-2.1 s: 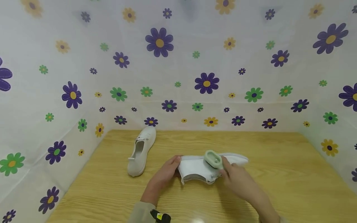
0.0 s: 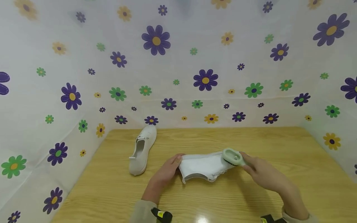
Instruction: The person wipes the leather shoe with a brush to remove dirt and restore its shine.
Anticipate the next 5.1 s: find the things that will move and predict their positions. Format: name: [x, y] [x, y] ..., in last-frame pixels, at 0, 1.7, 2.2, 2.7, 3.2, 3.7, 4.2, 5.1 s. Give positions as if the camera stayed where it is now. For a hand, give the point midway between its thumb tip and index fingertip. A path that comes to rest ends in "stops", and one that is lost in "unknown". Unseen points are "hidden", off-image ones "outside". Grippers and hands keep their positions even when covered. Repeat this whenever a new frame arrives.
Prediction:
pale green shoe brush: hidden hidden [237, 165] [245, 164] [253, 163] [272, 157] [268, 154] [256, 160]
left hand: [178, 152] [178, 152] [178, 152] [179, 152] [178, 152] [174, 159] stops

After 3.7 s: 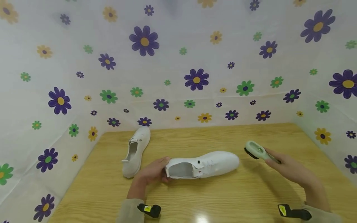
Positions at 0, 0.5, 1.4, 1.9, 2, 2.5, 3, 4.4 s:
white leather shoe: [203, 166] [200, 161] [200, 160] [201, 161] [201, 161] [201, 161] [201, 161] [176, 161]
pale green shoe brush: [264, 154] [260, 152] [249, 158] [244, 159] stops
left hand: [168, 160] [166, 159] [166, 160] [170, 165] [170, 165] [166, 162] [165, 151] [153, 169]
right hand: [252, 151] [246, 152] [238, 156] [238, 158] [237, 159] [235, 156] [229, 148] [182, 157]

